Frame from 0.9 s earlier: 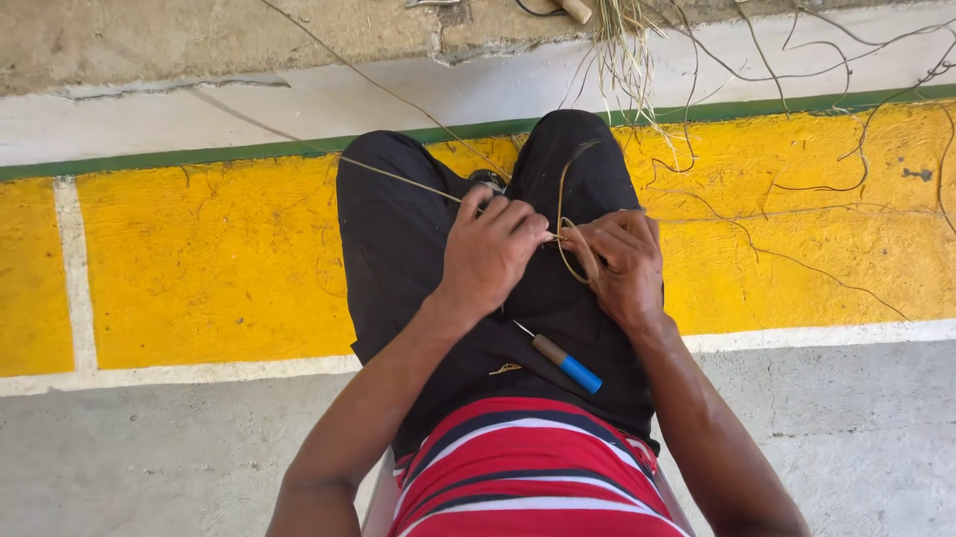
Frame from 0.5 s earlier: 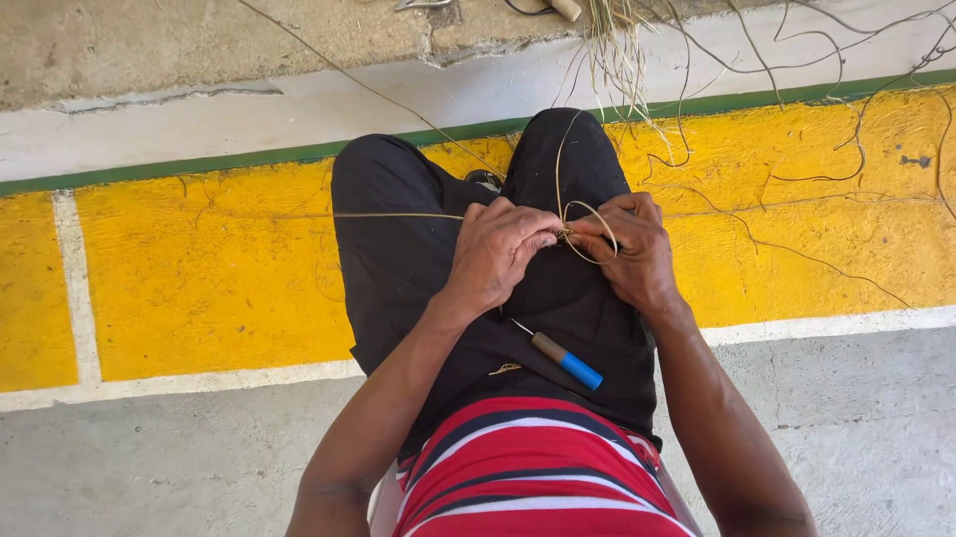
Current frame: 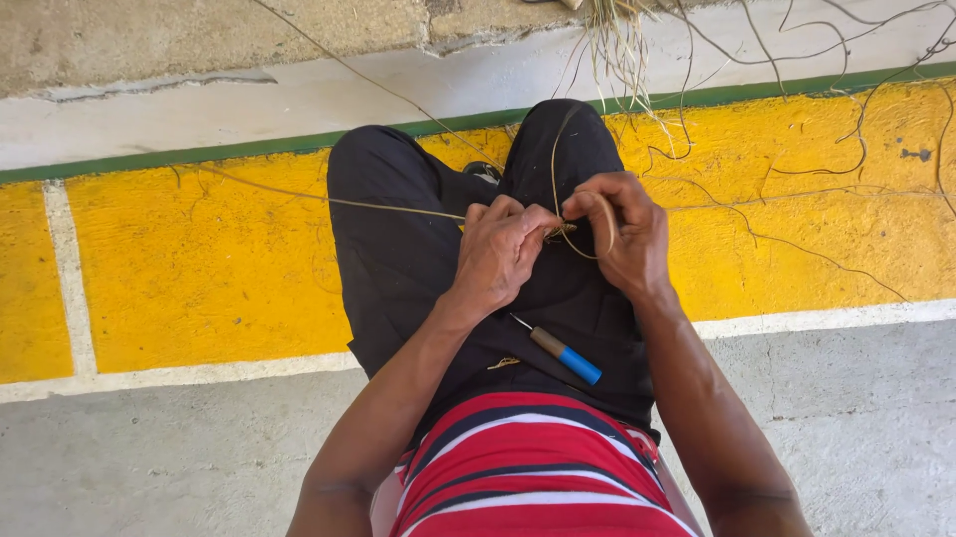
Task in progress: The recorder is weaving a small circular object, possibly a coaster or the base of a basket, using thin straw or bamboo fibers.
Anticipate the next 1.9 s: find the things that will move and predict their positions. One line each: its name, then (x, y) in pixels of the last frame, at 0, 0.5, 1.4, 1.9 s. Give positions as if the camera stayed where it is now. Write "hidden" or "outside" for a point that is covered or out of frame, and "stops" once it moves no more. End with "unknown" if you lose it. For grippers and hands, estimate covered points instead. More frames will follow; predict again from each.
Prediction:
thin straw weaving strand: (597, 203) (574, 246) (583, 205) (589, 178)

